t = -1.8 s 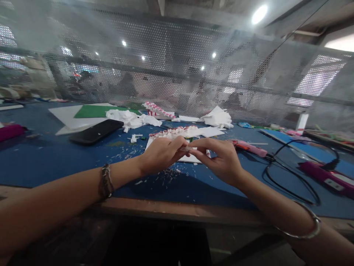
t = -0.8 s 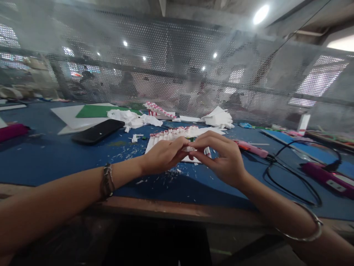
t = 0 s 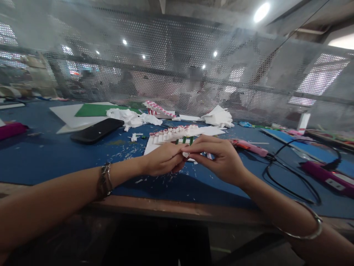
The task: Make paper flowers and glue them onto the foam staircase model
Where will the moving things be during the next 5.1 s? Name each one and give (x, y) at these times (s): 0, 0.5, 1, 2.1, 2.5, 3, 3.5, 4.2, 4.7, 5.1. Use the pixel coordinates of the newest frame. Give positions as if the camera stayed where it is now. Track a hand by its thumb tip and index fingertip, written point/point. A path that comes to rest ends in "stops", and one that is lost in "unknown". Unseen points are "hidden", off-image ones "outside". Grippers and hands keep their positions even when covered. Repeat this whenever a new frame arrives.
small rolled white paper flower: (185, 154) (187, 156) (187, 161) (186, 163) (192, 155) (193, 156) (193, 159) (191, 161) (191, 161) (192, 152)
left hand: (188, 152)/(178, 170) (187, 157)/(183, 170) (185, 163)/(174, 171) (184, 163)/(181, 172) (192, 148)/(189, 167) (197, 145)/(184, 166) (198, 148)/(184, 167) (199, 157)/(179, 172) (197, 155)/(181, 171) (191, 141)/(193, 159)
right hand: (191, 155)/(180, 153) (186, 159)/(183, 156) (188, 165)/(183, 162) (186, 167)/(184, 164) (187, 160)/(194, 157) (184, 156)/(196, 158) (183, 162)/(195, 163) (182, 167)/(189, 161) (182, 170)/(190, 161) (188, 156)/(193, 154)

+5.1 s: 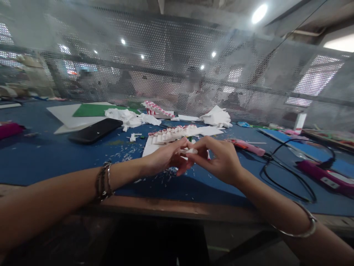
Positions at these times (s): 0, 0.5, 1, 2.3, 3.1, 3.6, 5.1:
small rolled white paper flower: (190, 151) (189, 151) (176, 127) (181, 140) (182, 144) (183, 144) (181, 142)
white marker pen with pink cap: (208, 154) (208, 154) (208, 154) (247, 128) (227, 138) (225, 138) (230, 140)
left hand: (190, 141)/(191, 158) (197, 154)/(204, 158) (179, 133)/(181, 138) (182, 145)/(184, 151) (184, 147)/(187, 154) stops
right hand: (187, 156)/(192, 154) (189, 150)/(186, 148) (212, 128)/(206, 134) (252, 126)/(242, 126) (229, 127)/(220, 138) (228, 127)/(219, 139) (232, 129)/(220, 141)

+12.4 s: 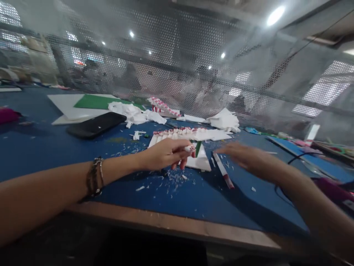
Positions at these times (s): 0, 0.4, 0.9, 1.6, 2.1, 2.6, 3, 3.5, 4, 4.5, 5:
small rolled white paper flower: (189, 149) (190, 147) (190, 145) (192, 149) (193, 150) (191, 149) (192, 150) (192, 148) (193, 154) stops
white marker pen with pink cap: (223, 170) (233, 173) (294, 149) (268, 165) (272, 167) (277, 175) (288, 185) (281, 193) (298, 193) hidden hidden
left hand: (192, 153)/(192, 160) (193, 151)/(193, 159) (192, 151)/(192, 158) (194, 153)/(195, 160) (194, 153)/(197, 161) (193, 153)/(195, 160) (195, 153)/(194, 164) (193, 152)/(193, 163) (192, 153)/(202, 155) (192, 155)/(204, 156) (193, 156)/(201, 159)
right hand: (227, 158)/(215, 157) (222, 163)/(216, 166) (244, 137)/(236, 141) (232, 150)/(218, 153) (234, 151)/(220, 155) (231, 155)/(214, 159) (231, 162)/(210, 161) (233, 164)/(210, 163) (236, 165)/(213, 166) (243, 166)/(217, 168) (247, 167)/(220, 170)

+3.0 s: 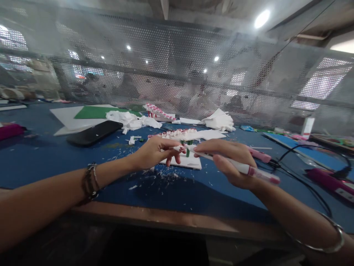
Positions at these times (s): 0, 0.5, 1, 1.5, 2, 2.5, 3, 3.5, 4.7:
white marker pen with pink cap: (236, 166) (230, 172) (238, 169) (245, 169) (241, 169) (238, 166) (233, 166) (235, 167) (238, 171)
left hand: (182, 151)/(182, 162) (180, 150)/(181, 160) (179, 151)/(189, 152) (179, 153)/(190, 154) (180, 154)/(188, 156) (182, 155)/(183, 165) (183, 151)/(171, 164) (183, 152)/(172, 163) (178, 154)/(170, 160)
right hand: (209, 155)/(192, 156) (211, 158)/(191, 158) (212, 157)/(192, 160) (217, 157)/(196, 161) (219, 158)/(198, 163) (219, 155)/(199, 160) (216, 152)/(198, 157) (216, 153)/(197, 157) (212, 156)/(195, 163)

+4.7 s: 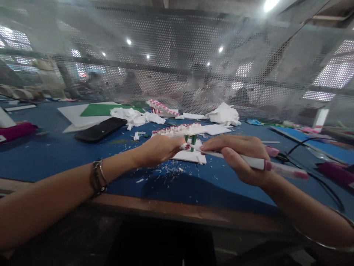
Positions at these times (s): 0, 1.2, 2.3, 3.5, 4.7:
small rolled white paper flower: (185, 146) (146, 102) (130, 102) (143, 108) (161, 132)
left hand: (182, 149)/(175, 155) (146, 100)/(147, 116) (131, 102)/(138, 108) (147, 113)/(146, 123) (165, 125)/(153, 146)
right hand: (219, 150)/(201, 157) (220, 156)/(207, 159) (137, 136)/(139, 132) (159, 150)/(153, 150) (170, 136)/(158, 132)

